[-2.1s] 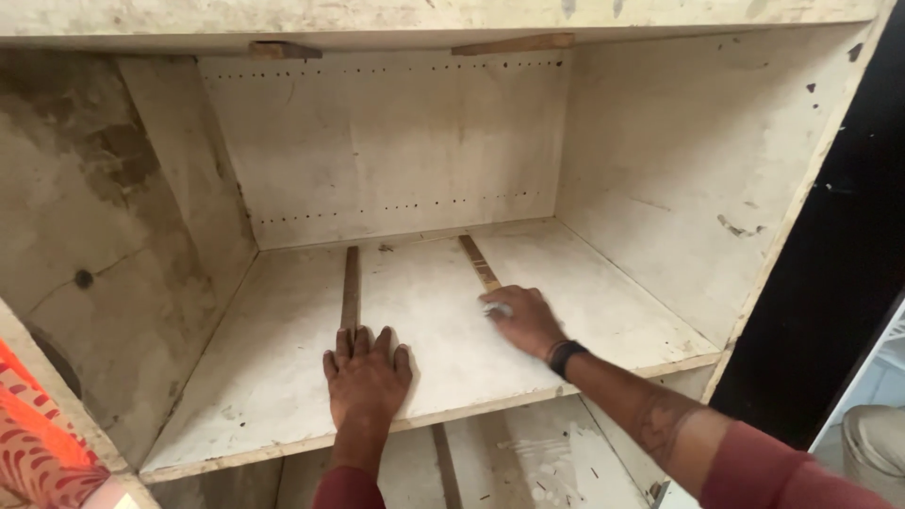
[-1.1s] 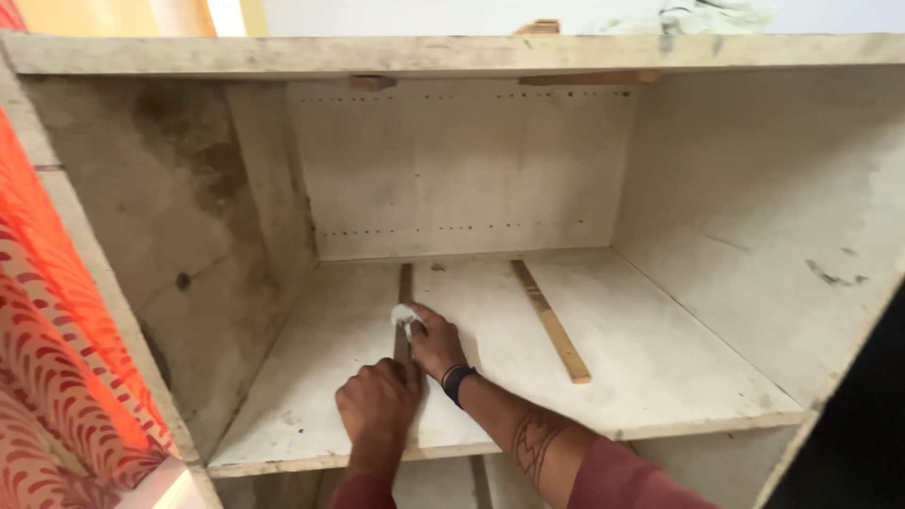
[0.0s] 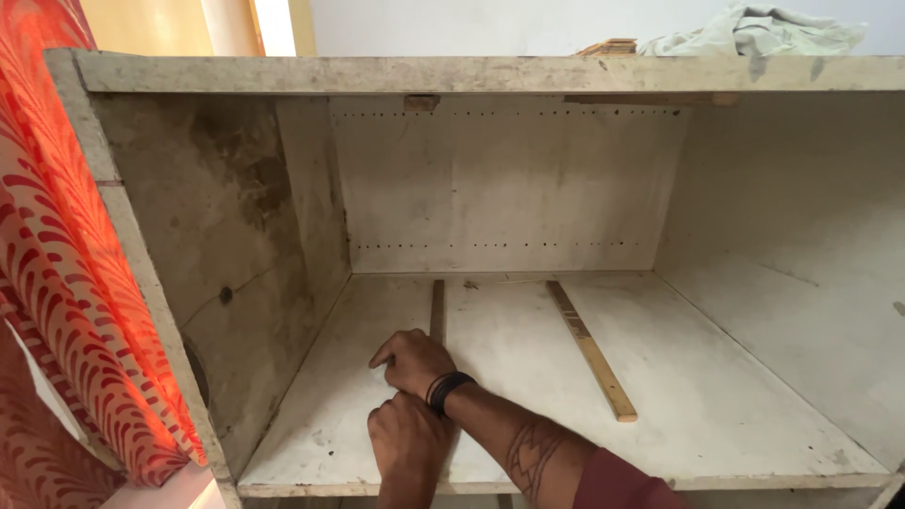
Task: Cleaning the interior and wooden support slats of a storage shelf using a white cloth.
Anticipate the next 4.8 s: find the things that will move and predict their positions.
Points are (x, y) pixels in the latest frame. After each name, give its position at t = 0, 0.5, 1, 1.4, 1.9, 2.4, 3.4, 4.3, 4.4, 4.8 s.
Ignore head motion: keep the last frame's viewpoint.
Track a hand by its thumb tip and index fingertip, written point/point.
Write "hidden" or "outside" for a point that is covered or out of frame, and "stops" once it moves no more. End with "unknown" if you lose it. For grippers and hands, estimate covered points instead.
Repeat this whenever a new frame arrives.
small white cleaning cloth: (382, 370) (436, 366) (495, 361) (537, 376) (592, 366) (607, 382) (618, 390) (519, 396) (496, 396) (465, 407)
left hand: (436, 408)/(422, 427) (441, 398)/(421, 414) (440, 392)/(419, 419) (441, 393)/(418, 417) (441, 392)/(418, 414) (441, 392)/(418, 415) (442, 395)/(420, 416) (438, 398)/(415, 419) (438, 396)/(417, 416) (474, 427)/(463, 344)
right hand: (392, 374)/(371, 369) (442, 367)/(415, 362) (518, 376)/(488, 346) (572, 392)/(521, 364) (607, 386)/(577, 371) (637, 391)/(597, 379) (639, 390)/(619, 386) (513, 402)/(496, 389) (496, 401)/(479, 383) (460, 370)/(458, 323)

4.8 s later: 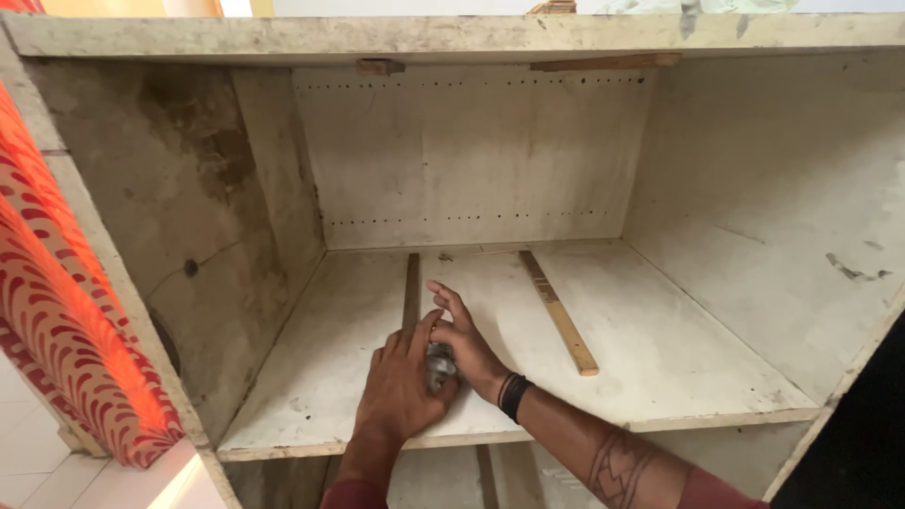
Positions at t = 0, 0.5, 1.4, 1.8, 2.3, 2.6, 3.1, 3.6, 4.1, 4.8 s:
small white cleaning cloth: (441, 366) (466, 395) (393, 367) (368, 358) (372, 357) (420, 346) (478, 369) (485, 353) (493, 341) (556, 335)
left hand: (450, 383)/(438, 307) (451, 406)/(456, 382) (324, 376)/(322, 343) (341, 359)/(357, 337) (362, 370)/(378, 346) (403, 362)/(412, 335) (471, 367)/(452, 308) (432, 366)/(413, 327) (425, 361)/(394, 383) (419, 359)/(399, 392)
right hand: (436, 333)/(433, 288) (487, 342)/(480, 323) (480, 357)/(475, 348) (482, 356)/(476, 349) (485, 357)/(480, 349) (482, 358)/(477, 348) (487, 379)/(454, 319) (496, 354)/(489, 339) (497, 354)/(493, 331) (585, 348)/(556, 329)

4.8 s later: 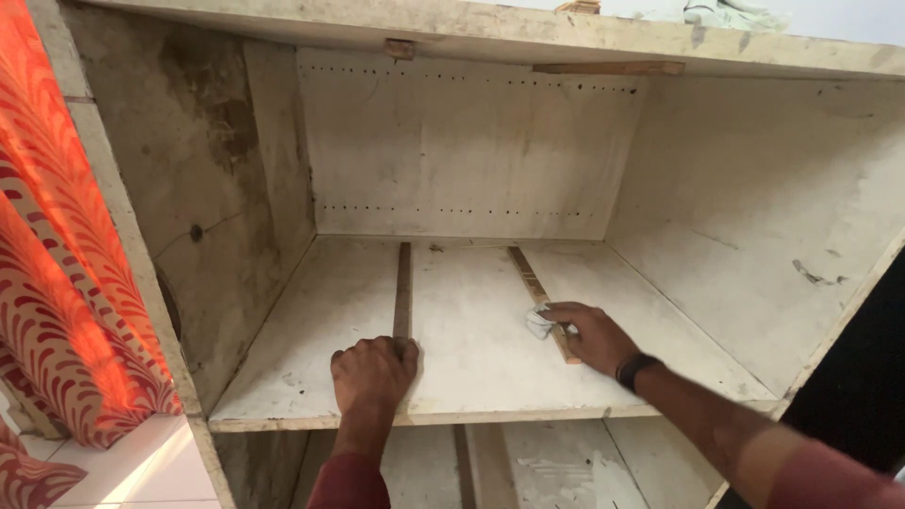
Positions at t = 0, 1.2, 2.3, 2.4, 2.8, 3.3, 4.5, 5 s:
small white cleaning cloth: (542, 324) (569, 336) (439, 313) (432, 313) (427, 310) (430, 323) (442, 326) (432, 318)
right hand: (569, 337)/(542, 318) (584, 322)/(577, 324) (437, 314)/(431, 301) (424, 310)/(418, 297) (407, 317)/(406, 306) (415, 332)/(413, 325) (413, 331)/(406, 313) (420, 324)/(417, 295)

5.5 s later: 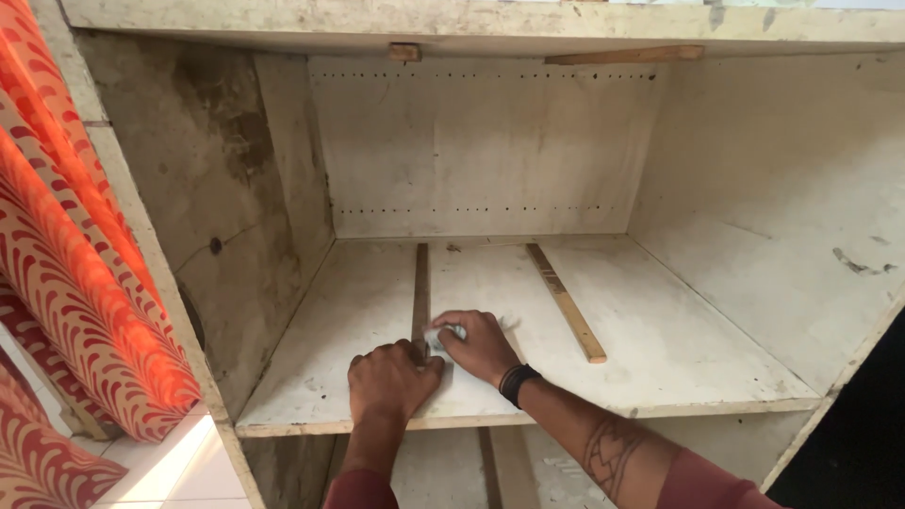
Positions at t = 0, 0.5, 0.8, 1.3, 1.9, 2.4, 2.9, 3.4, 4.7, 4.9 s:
small white cleaning cloth: (444, 339) (458, 360) (537, 318) (588, 333) (576, 343) (486, 334) (461, 361) (450, 347) (404, 364) (352, 361)
left hand: (435, 361)/(413, 368) (415, 353)/(410, 359) (433, 351)/(411, 366) (428, 346)/(402, 375) (428, 346)/(402, 365) (425, 345)/(403, 372) (423, 347)/(400, 373) (424, 347)/(400, 370) (410, 404)/(413, 375) (371, 394)/(380, 366)
right hand: (442, 336)/(430, 331) (457, 364)/(445, 359) (547, 323)/(518, 323) (585, 332)/(584, 326) (567, 345)/(575, 334) (476, 367)/(470, 333) (474, 364)/(458, 357) (463, 375)/(441, 354) (446, 376)/(442, 359) (442, 378)/(443, 365)

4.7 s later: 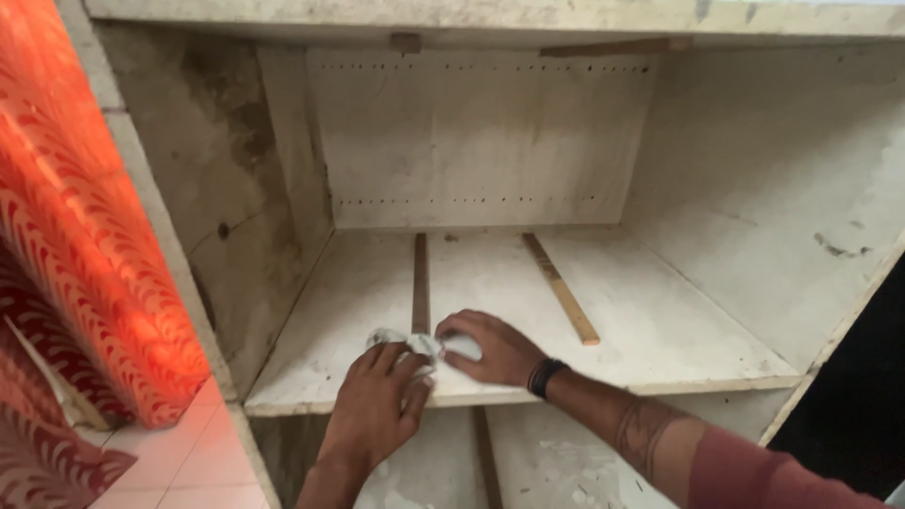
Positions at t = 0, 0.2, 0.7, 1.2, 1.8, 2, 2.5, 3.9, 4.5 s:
small white cleaning cloth: (404, 346) (354, 345) (297, 342) (325, 332) (392, 345) (377, 341) (363, 332) (372, 346) (359, 341)
left hand: (410, 383)/(413, 357) (372, 376)/(380, 350) (345, 361)/(346, 331) (335, 359)/(336, 335) (369, 363)/(374, 335) (368, 360)/(372, 338) (367, 356)/(367, 331) (375, 355)/(369, 343) (360, 351)/(350, 343)

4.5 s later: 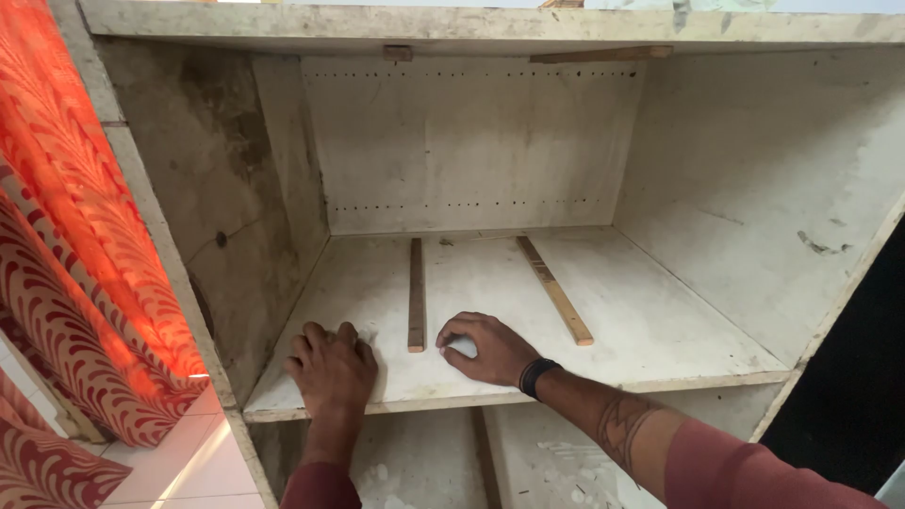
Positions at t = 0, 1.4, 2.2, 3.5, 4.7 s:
small white cleaning cloth: (362, 338) (375, 344) (398, 339) (322, 332) (449, 336)
left hand: (363, 347)/(354, 341) (374, 347)/(371, 338) (393, 366)/(390, 300) (323, 363)/(328, 337) (444, 336)/(420, 301)
right hand: (446, 352)/(446, 347) (447, 353)/(446, 348) (446, 353)/(445, 348) (446, 354)/(446, 349) (452, 360)/(442, 321)

